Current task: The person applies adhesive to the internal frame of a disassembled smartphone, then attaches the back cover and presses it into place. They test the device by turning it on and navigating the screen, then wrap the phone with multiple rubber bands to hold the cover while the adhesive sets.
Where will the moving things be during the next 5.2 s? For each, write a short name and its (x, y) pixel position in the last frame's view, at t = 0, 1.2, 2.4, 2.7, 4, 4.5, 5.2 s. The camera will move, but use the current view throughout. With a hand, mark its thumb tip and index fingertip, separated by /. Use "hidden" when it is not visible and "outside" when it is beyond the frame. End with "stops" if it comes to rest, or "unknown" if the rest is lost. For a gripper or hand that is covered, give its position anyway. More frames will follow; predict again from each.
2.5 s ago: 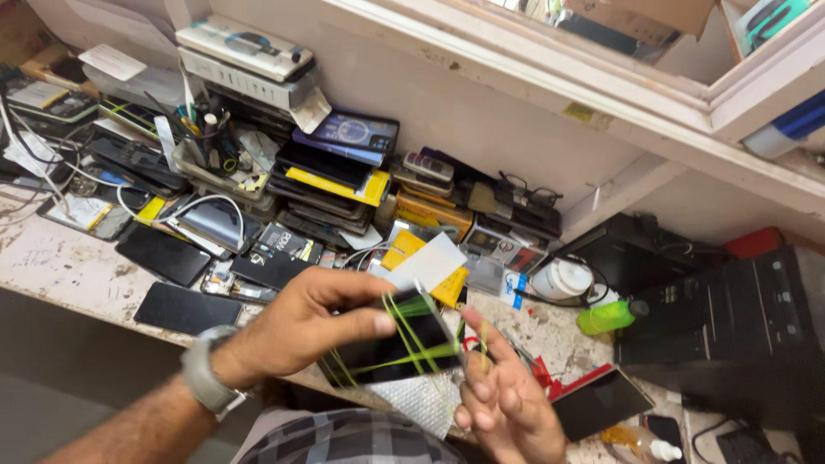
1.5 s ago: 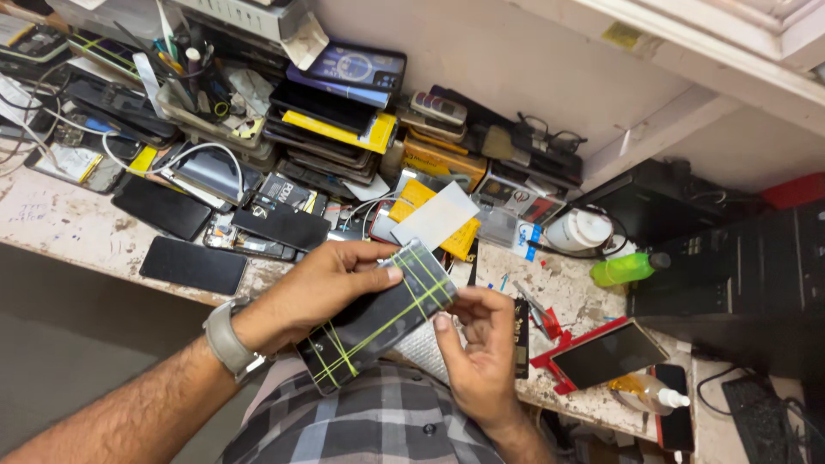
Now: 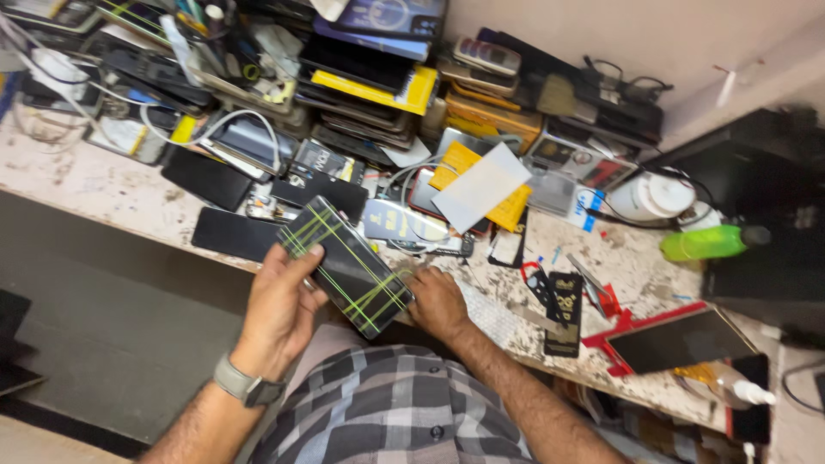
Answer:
light blue smartphone with green bands: (346, 267) (466, 332) (517, 351) (499, 327) (479, 351) (426, 300) (463, 341)
green rubber band: (407, 275) (514, 318) (506, 276) (655, 335) (468, 340) (518, 336) (557, 363)
left hand: (315, 251)/(315, 232) (411, 337)/(432, 299) (475, 334)/(487, 321) (465, 313)/(476, 302) (449, 404)/(486, 381) (435, 341)/(465, 316) (424, 359)/(423, 339)
right hand: (413, 301)/(406, 280) (522, 355)/(517, 339) (703, 348)/(548, 234) outside/(733, 339) (489, 380)/(472, 367) (590, 371)/(591, 371) (571, 424)/(523, 317)

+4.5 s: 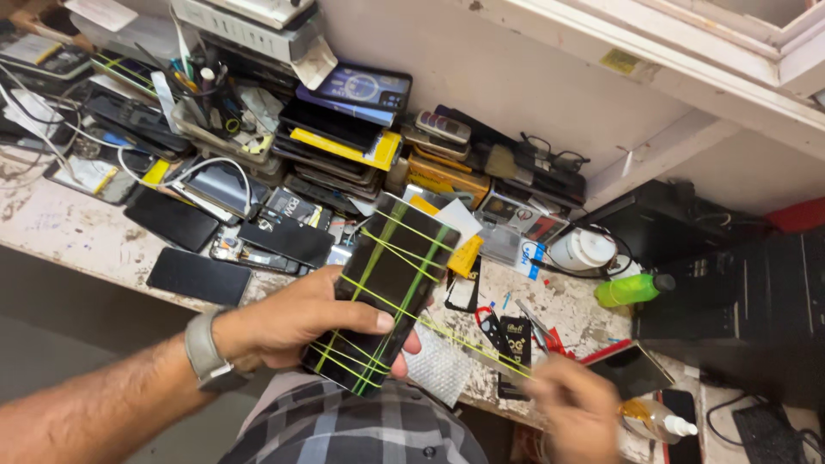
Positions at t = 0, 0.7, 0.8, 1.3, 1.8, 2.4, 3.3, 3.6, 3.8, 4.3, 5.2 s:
light blue smartphone with green bands: (382, 294) (415, 346) (416, 347) (420, 320) (369, 336) (321, 322) (252, 311) (228, 315) (224, 321) (205, 363) (269, 326)
green rubber band: (464, 344) (493, 358) (446, 370) (421, 320) (369, 331) (323, 314) (253, 304) (229, 308) (224, 313) (203, 355) (268, 320)
small blue camera lens cover: (491, 329) (491, 329) (491, 329) (491, 329) (491, 329) (492, 324) (489, 311) (484, 311) (453, 297) (369, 259) (287, 241)
left hand: (387, 326)/(415, 312) (379, 361)/(378, 346) (389, 359)/(388, 343) (411, 348)/(433, 348) (369, 356)/(396, 329) (326, 337)/(340, 324) (261, 322)/(275, 306) (239, 323)/(254, 308) (237, 327)/(249, 312) (215, 368)/(227, 352) (279, 340)/(293, 315)
right hand: (524, 371)/(526, 375) (503, 405)/(467, 323) (447, 425)/(442, 330) (453, 353)/(452, 340) (404, 355)/(405, 296) (491, 342)/(502, 330) (483, 317)/(493, 306) (479, 319)/(488, 303) (486, 310)/(490, 300) (377, 259)/(383, 244) (368, 312)/(366, 310)

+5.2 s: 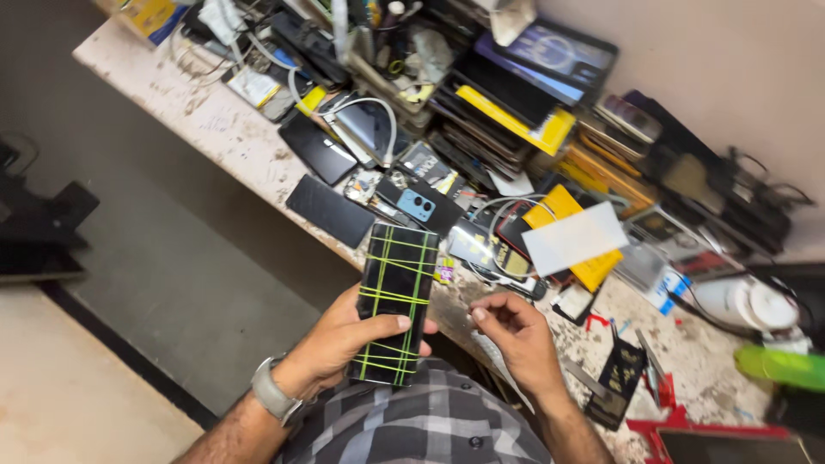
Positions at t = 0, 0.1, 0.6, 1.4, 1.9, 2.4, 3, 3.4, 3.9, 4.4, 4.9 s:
light blue smartphone with green bands: (393, 304) (415, 314) (473, 338) (495, 328) (499, 284) (567, 290) (558, 296) (548, 300) (529, 313) (539, 323) (539, 303)
green rubber band: (393, 298) (415, 306) (472, 331) (504, 322) (505, 272) (560, 284) (553, 293) (544, 294) (520, 310) (532, 318) (536, 298)
left hand: (402, 324)/(416, 298) (427, 331)/(443, 306) (484, 359)/(504, 329) (486, 290)/(535, 317) (490, 264)/(521, 272) (540, 294)/(533, 255) (532, 304)/(530, 275) (521, 306)/(519, 277) (485, 308)/(489, 276) (501, 334)/(486, 264) (505, 331)/(510, 304)
right hand: (478, 313)/(475, 308) (490, 320)/(483, 309) (508, 335)/(500, 308) (573, 310)/(577, 263) (494, 391)/(526, 335) (622, 378)/(627, 327) (629, 384)/(621, 333) (626, 385)/(613, 334) (626, 353)/(594, 318) (637, 363)/(606, 323) (637, 350)/(615, 310)

